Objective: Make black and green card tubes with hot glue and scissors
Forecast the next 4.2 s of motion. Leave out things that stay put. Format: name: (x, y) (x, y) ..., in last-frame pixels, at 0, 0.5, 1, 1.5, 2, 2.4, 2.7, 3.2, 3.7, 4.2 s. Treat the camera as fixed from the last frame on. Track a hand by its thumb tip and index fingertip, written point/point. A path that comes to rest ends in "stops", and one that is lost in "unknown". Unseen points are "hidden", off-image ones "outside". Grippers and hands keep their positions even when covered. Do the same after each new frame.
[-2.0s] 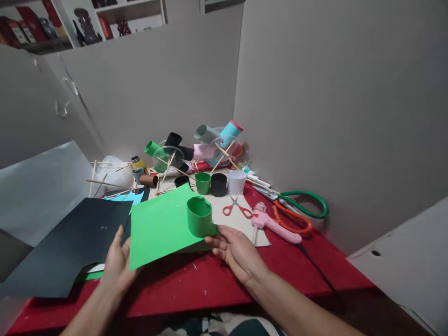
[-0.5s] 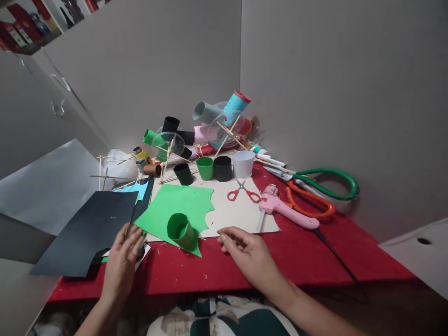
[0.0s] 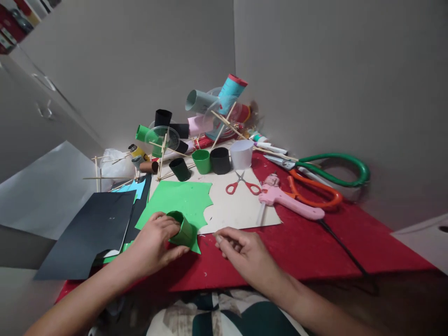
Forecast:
left hand: (189, 249)/(185, 244) (190, 241)/(182, 249) (193, 243)/(189, 247) (167, 248)/(157, 204) (192, 242)/(174, 198) (191, 245)/(178, 202) (190, 242)/(177, 201) (154, 240)/(155, 223) (154, 255)/(163, 246) (163, 277)/(175, 276)
right hand: (216, 238)/(214, 247) (216, 240)/(211, 248) (216, 241)/(212, 250) (203, 223)/(198, 223) (186, 213)/(191, 219) (182, 211)/(184, 211) (204, 223)/(199, 213) (286, 206)/(291, 204) (230, 189)/(241, 186) (241, 192)/(243, 184)

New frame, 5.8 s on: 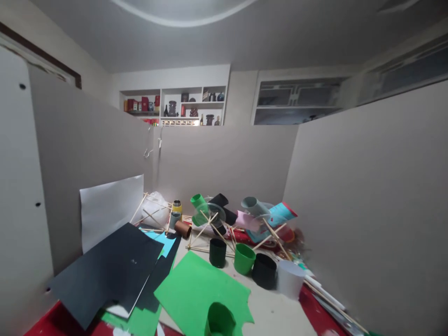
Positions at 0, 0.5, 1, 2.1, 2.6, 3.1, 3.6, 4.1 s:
green card sheet: (199, 291) (199, 291) (199, 291) (205, 289) (191, 294) outside outside outside
green card tube: (221, 321) (221, 321) (221, 321) (236, 318) (206, 326) outside outside outside

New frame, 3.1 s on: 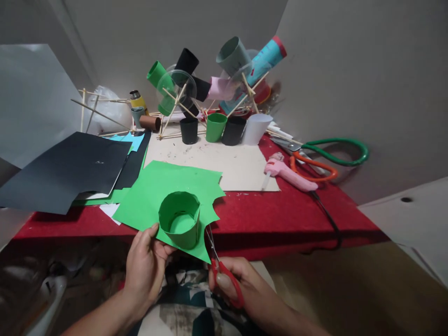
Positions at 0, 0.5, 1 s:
green card sheet: (170, 194) (170, 203) (171, 205)
green card tube: (180, 219) (175, 240) (172, 251)
small red-handled scissors: (219, 268) (215, 277) (217, 276)
left hand: (160, 223)/(156, 233) (174, 247)/(169, 248) (177, 253)/(165, 254)
right hand: (213, 271)/(219, 292) (208, 283)/(211, 302) (207, 285)/(227, 297)

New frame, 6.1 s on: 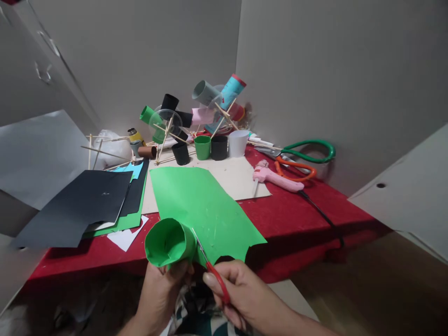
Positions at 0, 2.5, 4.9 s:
green card sheet: (203, 210) (205, 223) hidden
green card tube: (170, 244) (168, 299) hidden
small red-handled scissors: (211, 269) (220, 289) (227, 289)
left hand: (189, 259)/(186, 266) (174, 249)/(177, 263) unknown
right hand: (199, 271)/(217, 304) (213, 300)/(241, 325) (219, 296)/(247, 327)

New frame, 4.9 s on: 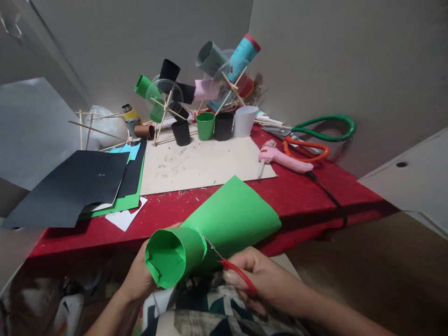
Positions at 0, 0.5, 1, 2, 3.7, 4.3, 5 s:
green card sheet: hidden (238, 222) (238, 237) (251, 262) (109, 179) (114, 179) (114, 179)
green card tube: hidden (174, 265) (178, 273) (199, 290) (122, 248) (166, 166) (188, 174)
small red-handled scissors: (227, 265) (228, 268) (230, 271) (266, 234) (129, 129) (202, 110) (208, 143)
right hand: (220, 272)/(245, 297) (222, 280)/(246, 301) (219, 284)/(253, 296) (257, 233)/(263, 225) (122, 127)/(127, 125) (185, 106)/(188, 132) (196, 145)/(200, 161)

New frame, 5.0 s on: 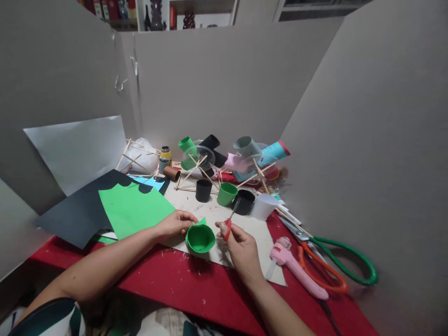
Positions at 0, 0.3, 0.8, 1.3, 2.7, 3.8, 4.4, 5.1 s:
green card tube: (200, 239) (200, 248) (205, 258) (211, 232) (203, 228) (192, 216) stops
small red-handled scissors: (230, 224) (230, 228) (222, 236) (230, 229) (229, 234) (222, 240) stops
left hand: (200, 226)/(198, 227) (201, 229)/(201, 230) (202, 232)/(203, 235) (199, 220)/(209, 225) (192, 217)/(203, 209) (182, 212)/(193, 195) (186, 213)/(197, 200) (187, 213)/(200, 203)
right hand: (218, 223)/(216, 234) (219, 228)/(214, 229) (213, 239)/(208, 238) (218, 229)/(212, 229) (217, 234)/(214, 223) (212, 244)/(226, 257) (209, 241)/(226, 262) (214, 241)/(228, 264)

